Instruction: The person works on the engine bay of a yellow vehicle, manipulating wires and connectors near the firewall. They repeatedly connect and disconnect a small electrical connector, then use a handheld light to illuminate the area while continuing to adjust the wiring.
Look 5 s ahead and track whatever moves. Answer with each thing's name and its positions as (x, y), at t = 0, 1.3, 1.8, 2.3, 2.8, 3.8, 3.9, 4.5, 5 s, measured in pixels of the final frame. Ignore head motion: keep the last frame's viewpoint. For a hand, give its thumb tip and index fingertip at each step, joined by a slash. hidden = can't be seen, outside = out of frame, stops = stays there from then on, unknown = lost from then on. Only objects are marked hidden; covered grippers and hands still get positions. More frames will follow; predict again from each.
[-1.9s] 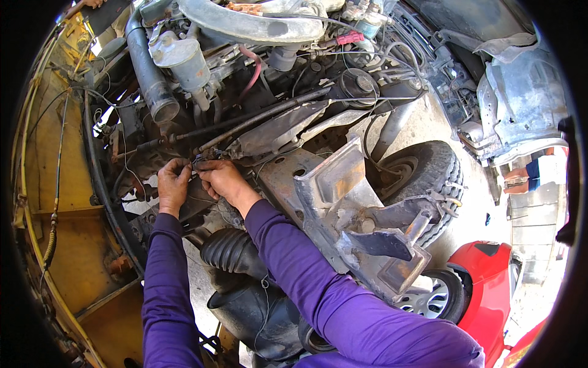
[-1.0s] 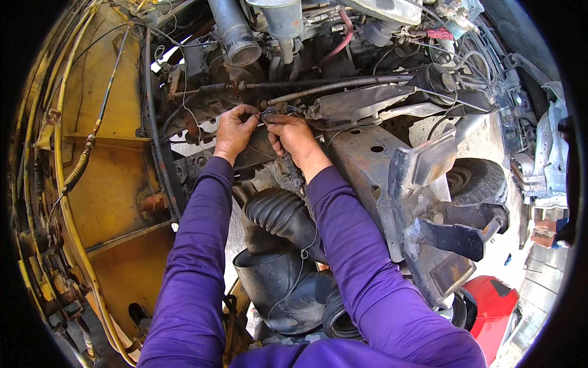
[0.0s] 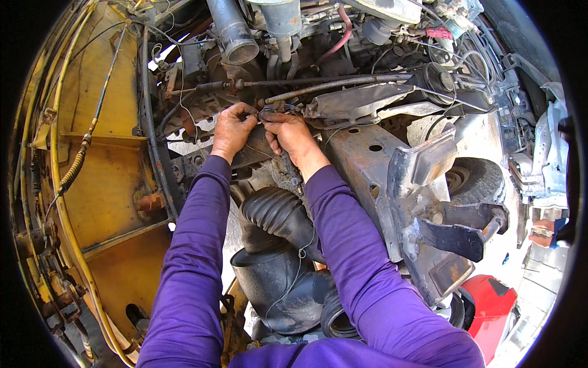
right hand: (266, 123)/(259, 118) (265, 124)/(259, 121) (263, 124)/(255, 120) (263, 125)/(257, 120) (268, 124)/(262, 118) (273, 131)/(267, 125) (273, 131)/(265, 124) (275, 124)/(269, 121) (277, 128)/(270, 126)

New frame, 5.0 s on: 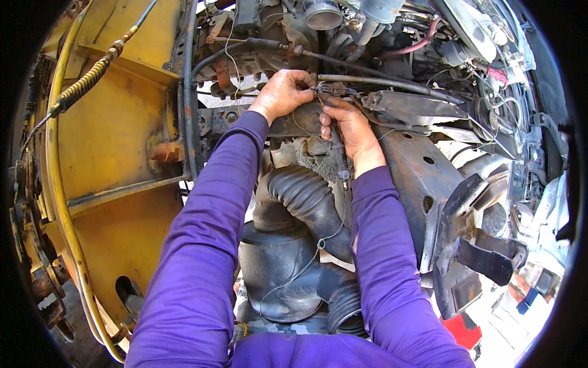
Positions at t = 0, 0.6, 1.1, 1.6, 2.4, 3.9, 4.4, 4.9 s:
left hand: (313, 93)/(311, 90) (313, 93)/(312, 86) (315, 90)/(312, 84) (312, 87)/(310, 82) (314, 88)/(311, 83) (310, 82)/(310, 81) (312, 83)/(312, 79) (312, 87)/(315, 73)

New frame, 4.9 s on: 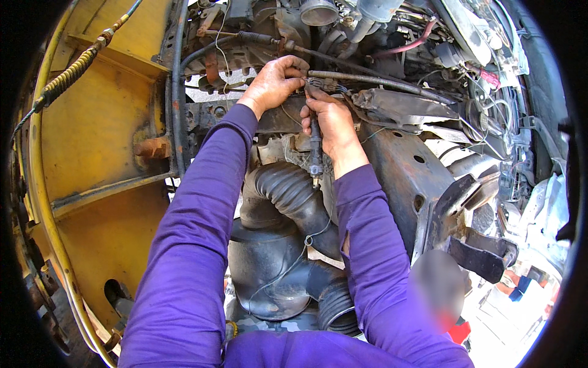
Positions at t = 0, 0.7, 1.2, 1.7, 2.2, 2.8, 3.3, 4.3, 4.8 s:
left hand: (303, 83)/(306, 69) (304, 86)/(307, 72) (302, 86)/(302, 72) (303, 83)/(301, 71) (297, 84)/(298, 80) (295, 83)/(298, 79) (295, 83)/(297, 77) (292, 88)/(295, 85) (295, 86)/(301, 79)

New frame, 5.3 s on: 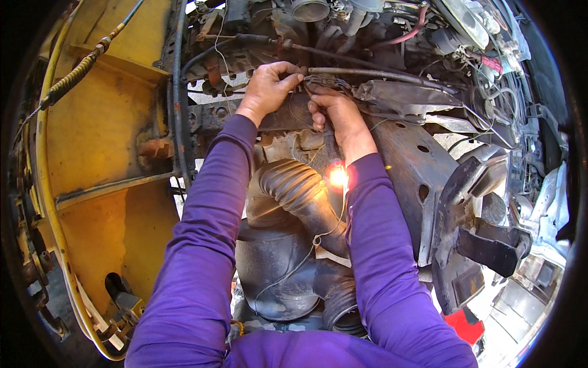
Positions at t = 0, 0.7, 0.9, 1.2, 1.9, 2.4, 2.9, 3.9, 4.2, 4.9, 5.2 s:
test light with blade tip and bulb: (330, 135) (332, 136) (331, 135) (331, 135) (333, 137) (332, 136) (336, 137) (348, 122) (346, 126) stops
left hand: (301, 78)/(300, 75) (304, 75)/(305, 78) (300, 74)/(303, 79) (301, 76)/(304, 82) (303, 82)/(300, 80) (299, 79)/(302, 76) (307, 85)/(311, 84) (310, 90)/(311, 88) (311, 86)/(312, 84) stops
right hand: (315, 96)/(308, 88) (318, 97)/(310, 90) (316, 97)/(309, 92) (317, 97)/(310, 91) (318, 97)/(309, 92) (318, 96)/(309, 89) (325, 105)/(315, 92) (330, 90)/(334, 85) (329, 94)/(330, 84) (325, 90)/(327, 85) (324, 87)/(326, 87)

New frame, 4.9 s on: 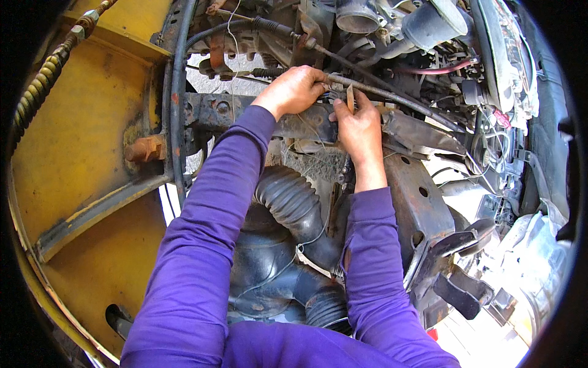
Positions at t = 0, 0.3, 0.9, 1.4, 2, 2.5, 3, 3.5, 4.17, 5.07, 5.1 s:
test light with blade tip and bulb: (349, 143) (347, 143) (349, 140) (349, 141) (347, 140) (346, 141) (345, 140) (345, 182) (396, 367) (301, 331) (283, 330)
left hand: (324, 88)/(323, 83) (325, 90)/(323, 87) (318, 91)/(326, 91) (321, 88)/(326, 88) (328, 86)/(324, 85) (321, 94)/(321, 90) (322, 88)/(321, 82) (313, 82)/(323, 78) (273, 87)/(274, 75) (299, 344)/(303, 326) (288, 343)/(287, 328)
right hand: (339, 103)/(340, 96) (339, 100)/(340, 98) (338, 106)/(343, 96) (338, 105)/(341, 98) (339, 104)/(341, 94) (337, 104)/(341, 95) (336, 103)/(345, 91) (340, 136)/(346, 124) (435, 344)/(419, 337) (374, 352)/(378, 338) (382, 350)/(392, 334)

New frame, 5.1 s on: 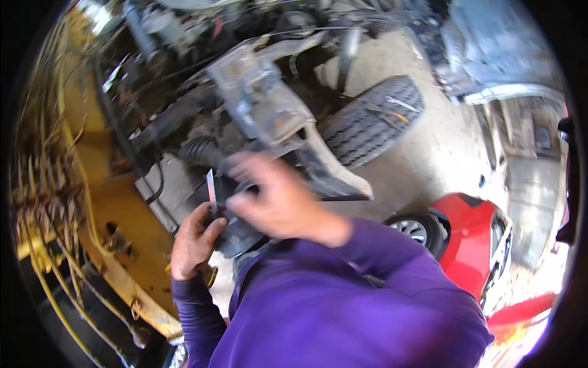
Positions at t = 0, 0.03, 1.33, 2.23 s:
dark metal scissors: hidden hidden (224, 42) (207, 61)
left hand: (221, 221)/(219, 206) (216, 225)/(216, 216) (176, 93)/(177, 90) (188, 87)/(193, 85)
right hand: (239, 182)/(237, 169) (252, 179)/(252, 162) (240, 43)/(235, 35) (221, 59)/(215, 55)

